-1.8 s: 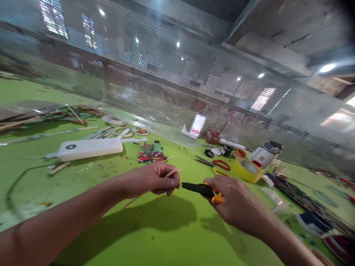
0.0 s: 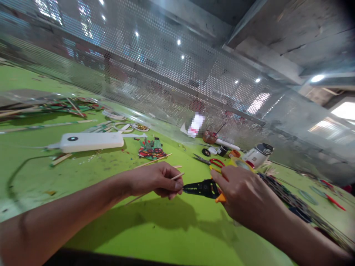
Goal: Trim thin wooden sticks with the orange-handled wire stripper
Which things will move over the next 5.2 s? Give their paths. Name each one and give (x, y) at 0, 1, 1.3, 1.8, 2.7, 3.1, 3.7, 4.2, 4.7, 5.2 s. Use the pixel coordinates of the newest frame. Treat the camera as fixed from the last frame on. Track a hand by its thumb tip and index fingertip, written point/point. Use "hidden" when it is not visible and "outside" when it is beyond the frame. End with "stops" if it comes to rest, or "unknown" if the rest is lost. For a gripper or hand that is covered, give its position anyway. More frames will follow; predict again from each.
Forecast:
orange-handled wire stripper: (213, 189) (211, 191) (211, 192) (215, 194) (221, 197) (224, 198) (223, 198) (221, 199) (220, 201) (219, 202)
thin wooden stick: (155, 189) (154, 189) (154, 189) (153, 184) (160, 190) (161, 189) (161, 189) (159, 186) (158, 183) (157, 181)
left hand: (186, 190)/(178, 195) (186, 192)/(177, 196) (185, 193)/(176, 197) (185, 178)/(181, 189) (185, 192)/(188, 200) (186, 193)/(190, 202) (186, 194)/(190, 202) (187, 195)/(188, 204) (185, 195)/(186, 205) (183, 192)/(184, 201)
right hand: (229, 186)/(217, 183) (225, 194)/(217, 190) (225, 194)/(218, 192) (230, 195)/(219, 193) (240, 201)/(222, 192) (244, 202)/(225, 193) (244, 204)/(225, 197) (242, 204)/(226, 200) (239, 205)/(227, 204) (232, 207)/(226, 209)

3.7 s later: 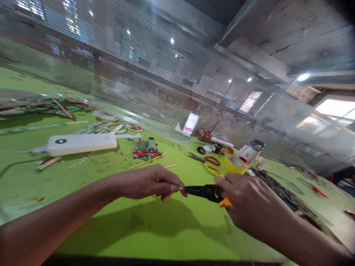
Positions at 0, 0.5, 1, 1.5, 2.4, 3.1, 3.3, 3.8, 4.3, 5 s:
orange-handled wire stripper: (216, 194) (215, 194) (214, 196) (213, 197) (210, 201) (208, 204) (209, 206) (210, 203) (211, 207) (211, 207)
thin wooden stick: (155, 188) (154, 185) (152, 183) (151, 180) hidden (151, 178) (153, 177) stops
right hand: (236, 197)/(219, 192) (235, 198)/(220, 195) (232, 199)/(220, 199) (226, 202)/(220, 204) (221, 206)/(219, 212) (209, 210)/(217, 220) (211, 212)/(219, 222) (215, 206)/(220, 216) (211, 217)/(222, 226) (212, 217)/(225, 224)

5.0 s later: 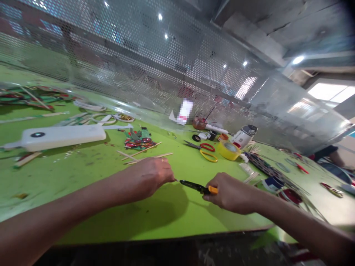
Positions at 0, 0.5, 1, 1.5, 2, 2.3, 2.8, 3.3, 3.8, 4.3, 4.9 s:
orange-handled wire stripper: (206, 190) (211, 195) (209, 192) (212, 196) (211, 198) (214, 201) (210, 193) (213, 198) (209, 195) (213, 199) (201, 177)
thin wooden stick: (147, 166) (153, 167) (150, 169) (152, 170) (151, 169) (154, 168) (151, 169) (154, 169) (150, 168) (155, 168) (159, 181)
left hand: (166, 178)/(170, 187) (169, 178)/(175, 186) (169, 180)/(169, 189) (172, 181)/(173, 189) (171, 181)/(174, 191) (173, 179)/(176, 189) (174, 183)/(172, 189) (177, 186)/(174, 192) (171, 183)/(171, 192) (177, 185)/(174, 191) (179, 197)/(176, 203)
right hand: (206, 198)/(219, 204) (212, 203)/(225, 210) (210, 199)/(224, 206) (212, 204)/(224, 212) (211, 206)/(227, 215) (212, 215)/(232, 225) (213, 198)/(222, 207) (212, 210)/(227, 218) (213, 200)/(219, 207) (211, 211)/(228, 218) (202, 191)/(222, 201)

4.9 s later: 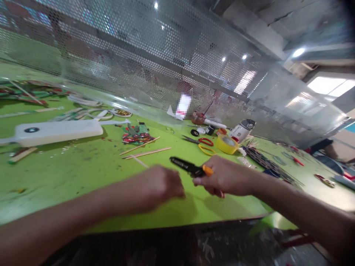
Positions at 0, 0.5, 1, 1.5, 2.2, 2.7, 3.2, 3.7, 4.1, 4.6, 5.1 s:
orange-handled wire stripper: (199, 171) (217, 177) (227, 183) (211, 184) (217, 208) (201, 188) (177, 164) (180, 163) stops
thin wooden stick: (157, 175) (146, 164) (153, 175) (126, 184) (147, 181) (157, 151) (147, 153) (151, 153) (151, 153) (153, 155) (156, 153)
left hand: (177, 191)/(175, 196) (168, 163)/(173, 166) (178, 178)/(185, 179) (162, 195)/(161, 199) (170, 194)/(166, 204) (181, 158)/(177, 163) (172, 138)/(166, 142) (174, 140)/(170, 145) stops
right hand: (200, 184)/(219, 194) (228, 179)/(217, 178) (252, 188)/(230, 178) (210, 190)/(209, 186) (212, 213)/(210, 205) (198, 195)/(195, 189) (171, 168)/(170, 170) (172, 166)/(173, 171) (172, 166)/(174, 174) (173, 167)/(169, 174) (174, 167)/(167, 172)

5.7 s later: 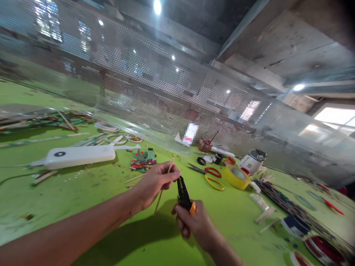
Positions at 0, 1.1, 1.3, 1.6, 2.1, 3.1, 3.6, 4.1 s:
orange-handled wire stripper: (185, 201) outside outside outside hidden hidden hidden hidden
thin wooden stick: (164, 185) outside hidden hidden hidden hidden hidden hidden
right hand: (174, 205)/(174, 217) outside unknown

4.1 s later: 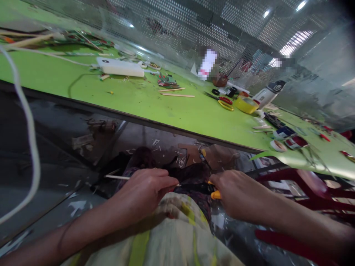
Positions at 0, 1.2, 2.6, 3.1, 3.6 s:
orange-handled wire stripper: (206, 190) (207, 203) (208, 215) (206, 215) (206, 217)
left hand: (171, 186)/(178, 187) (176, 204)/(173, 198) unknown
right hand: (225, 194)/(216, 191) (210, 213)/(211, 222) (212, 228)/(219, 234) (210, 227)/(215, 235) (213, 233)/(216, 237)

